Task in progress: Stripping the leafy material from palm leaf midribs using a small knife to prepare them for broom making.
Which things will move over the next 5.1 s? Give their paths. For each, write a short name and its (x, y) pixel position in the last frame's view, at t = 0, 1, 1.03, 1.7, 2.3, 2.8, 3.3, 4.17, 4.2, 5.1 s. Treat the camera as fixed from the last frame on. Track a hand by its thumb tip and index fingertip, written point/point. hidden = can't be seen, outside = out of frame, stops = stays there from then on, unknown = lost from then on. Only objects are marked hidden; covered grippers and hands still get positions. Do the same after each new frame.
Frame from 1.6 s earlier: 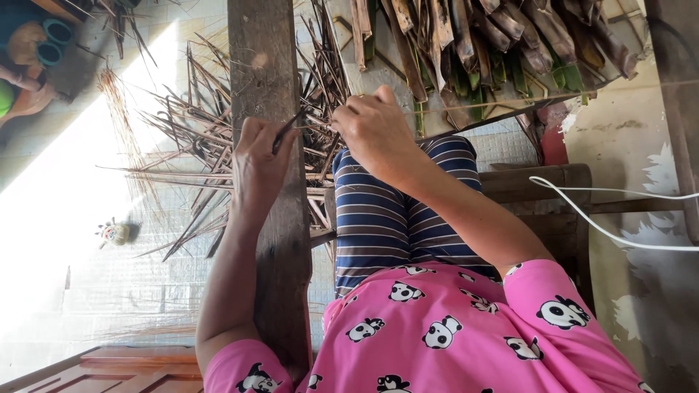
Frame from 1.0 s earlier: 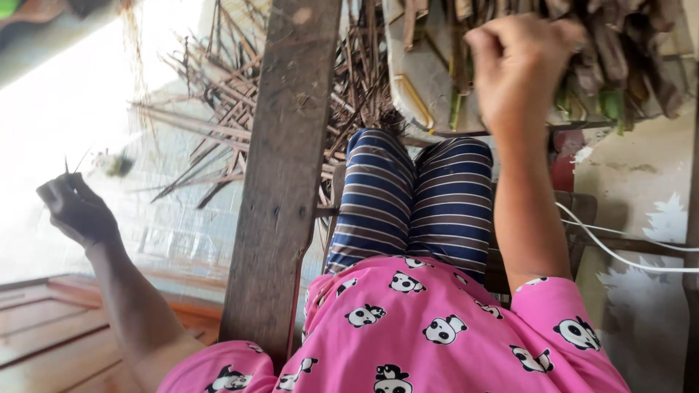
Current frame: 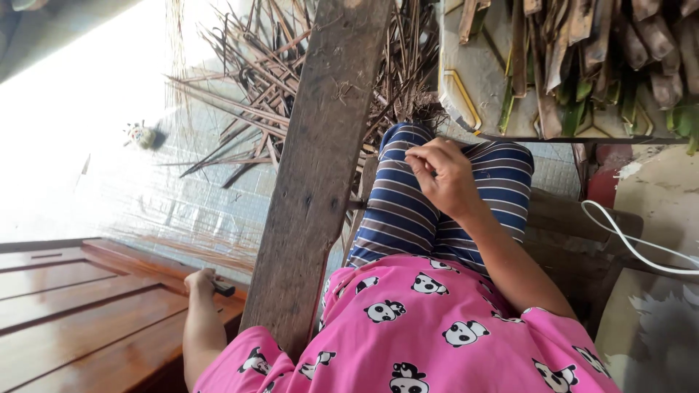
small knife with dark handle: (217, 286) hidden hidden hidden hidden hidden (327, 98) (359, 142) (359, 142) (373, 139)
long palm leaflet with midrib: hidden hidden hidden outside outside outside outside (361, 32) (360, 32) (374, 2)
left hand: (224, 267)/(218, 275) (313, 39)/(320, 24) (320, 44)/(328, 28) (327, 58)/(338, 46) (331, 57)/(339, 44) (329, 57)/(338, 45) (335, 50)/(343, 50) (383, 109)/(380, 115) (383, 108)/(380, 115) (384, 113)/(397, 110)
right hand: (406, 153)/(407, 152) (449, 123)/(448, 123) (448, 123)/(448, 123) (474, 15)/(480, 1) outside outside (431, 99)/(427, 79) (386, 151)/(384, 147) (387, 149)/(386, 148) (416, 91)/(414, 102)

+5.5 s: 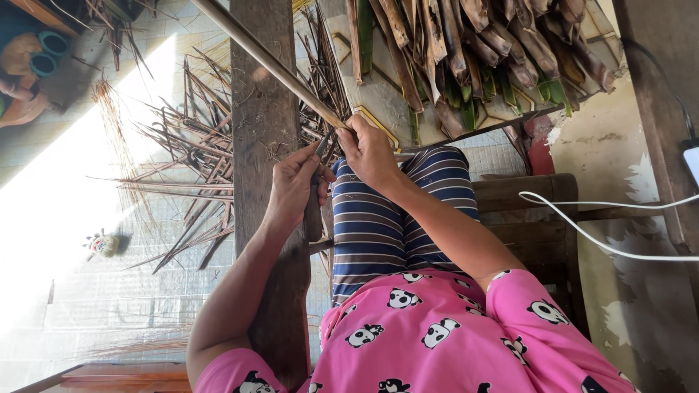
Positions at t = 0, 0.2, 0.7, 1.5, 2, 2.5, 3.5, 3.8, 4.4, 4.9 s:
small knife with dark handle: (316, 180) (315, 181) (316, 179) (274, 173) (193, 150) (114, 138) (267, 208) (318, 204) (319, 206) (310, 191)
long palm leaflet with midrib: (273, 68) (269, 66) (267, 68) (235, 91) (232, 126) (263, 161) (278, 141) (235, 128) (262, 106) (285, 56)
left hand: (317, 158)/(326, 142) (317, 159)/(327, 143) (319, 159)/(325, 143) (274, 142)/(276, 133) (188, 119)/(194, 113) (113, 111)/(108, 112) (281, 160)/(285, 172) (336, 171)/(336, 185) (329, 176)/(330, 184) (316, 160)/(314, 171)
right hand: (341, 130)/(346, 135) (338, 131)/(344, 135) (339, 139)/(345, 143) (342, 183)/(350, 188) (382, 214)/(385, 217) (444, 234)/(449, 238) (396, 212)/(388, 205) (347, 191)/(341, 185) (331, 183)/(332, 179) (321, 136)/(317, 139)

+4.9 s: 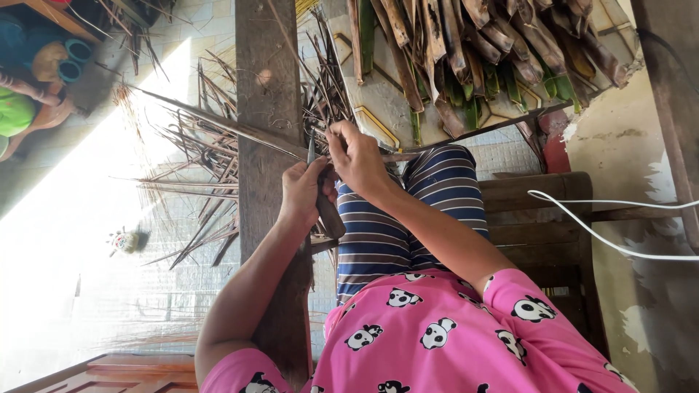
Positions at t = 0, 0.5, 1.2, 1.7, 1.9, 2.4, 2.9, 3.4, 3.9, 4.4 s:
small knife with dark handle: (321, 190) (339, 208) (325, 145) (339, 180) (343, 188) (347, 195) (337, 177) (338, 176) (322, 163) (316, 155)
long palm leaflet with midrib: (295, 55) (397, 16) (415, 30) (339, 98) (334, 140) (375, 162) (349, 147) (355, 148) (333, 144) (332, 151)
dry brown palm leaf strip: (235, 128) (271, 114) (320, 57) hidden hidden hidden hidden hidden hidden hidden
left hand: (327, 159)/(325, 170) (347, 177)/(349, 192) (346, 115)/(340, 123) (362, 152)/(359, 156) (365, 167)/(365, 169) (359, 172)/(365, 171) (335, 146)/(347, 142) (343, 145)/(350, 137) (309, 136)/(314, 127) (301, 139)/(299, 121)
right hand: (332, 135)/(328, 138) (397, 51)/(391, 49) (426, 94)/(417, 88) (380, 159)/(375, 153) (385, 191)/(381, 186) (419, 201)/(413, 197) (401, 204)/(392, 201) (388, 216)/(378, 213) (374, 224)/(366, 221) (397, 218)/(389, 214)

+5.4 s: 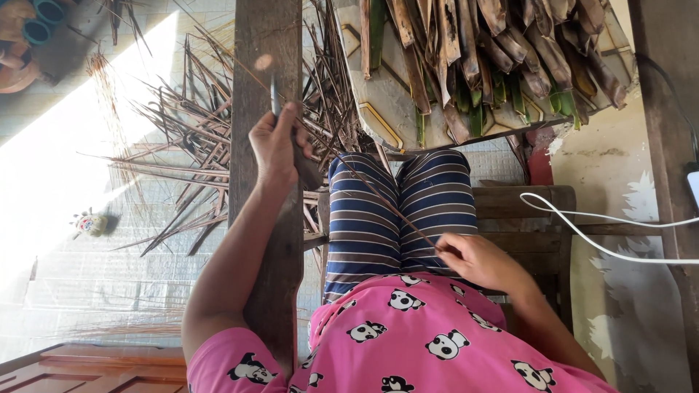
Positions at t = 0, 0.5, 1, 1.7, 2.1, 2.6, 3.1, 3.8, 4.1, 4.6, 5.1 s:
small knife with dark handle: (291, 133) (292, 138) (291, 136) (310, 151) (313, 153) (313, 155) (309, 157) (310, 157) (311, 157) (311, 156) (290, 146)
long palm leaflet with midrib: (322, 145) (335, 159) (322, 139) (329, 110) (332, 115) (331, 115) (329, 120) stops
left hand: (290, 104)/(295, 119) (297, 106)/(302, 113) (298, 106)/(305, 109) (313, 119)/(320, 104) (321, 125)/(327, 106) (323, 125)/(329, 108) (320, 127)/(326, 112) (322, 127)/(328, 113) (322, 127)/(328, 114) (323, 128)/(328, 115) (297, 115)/(300, 101)
right hand: (442, 257)/(440, 257) (449, 247)/(448, 239) (327, 141)/(322, 140) (335, 116)/(330, 113) (334, 117)/(331, 116) (334, 115)/(331, 119) (332, 120)/(327, 117) (332, 124)/(331, 118) stops

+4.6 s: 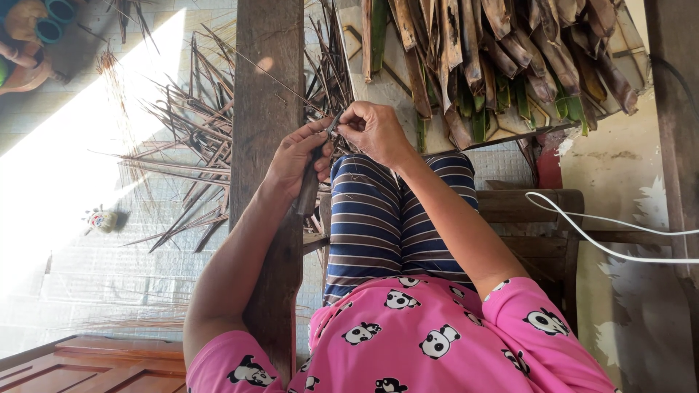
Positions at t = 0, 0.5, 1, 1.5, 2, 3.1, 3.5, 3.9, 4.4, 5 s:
small knife with dark handle: (315, 163) (293, 152) (255, 136) (234, 142) (319, 161) (203, 134) (307, 161) (301, 155) (268, 137) (248, 147)
left hand: (327, 135)/(332, 121) (300, 121)/(304, 107) (250, 104)/(250, 88) (222, 97)/(232, 96) (330, 130)/(337, 117) (188, 96)/(191, 94) (317, 128)/(321, 113) (318, 120)/(322, 109) (271, 101)/(272, 87) (245, 102)/(249, 100)

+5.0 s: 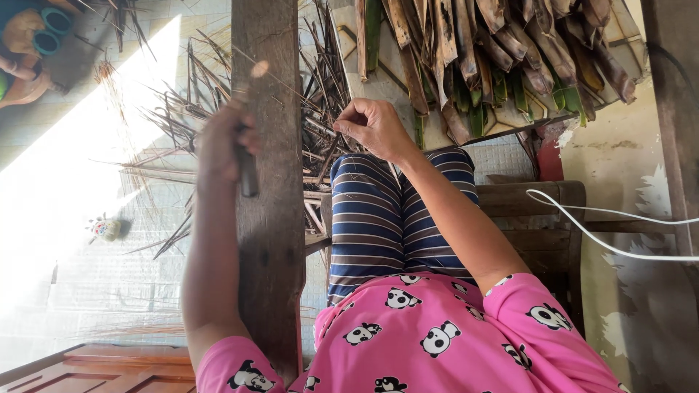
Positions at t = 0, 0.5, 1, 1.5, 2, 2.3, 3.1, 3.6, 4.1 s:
small knife with dark handle: (244, 150) (306, 158) (252, 135) (234, 146) (305, 156) (279, 146) (250, 144) (309, 158) (264, 139)
left hand: (238, 105)/(242, 104) (316, 124)/(319, 112) (247, 100)/(249, 85) (229, 101)/(233, 104) (318, 124)/(322, 114) (285, 108)/(288, 98) (239, 100)/(251, 103) (323, 126)/(328, 115) (264, 102)/(269, 88)

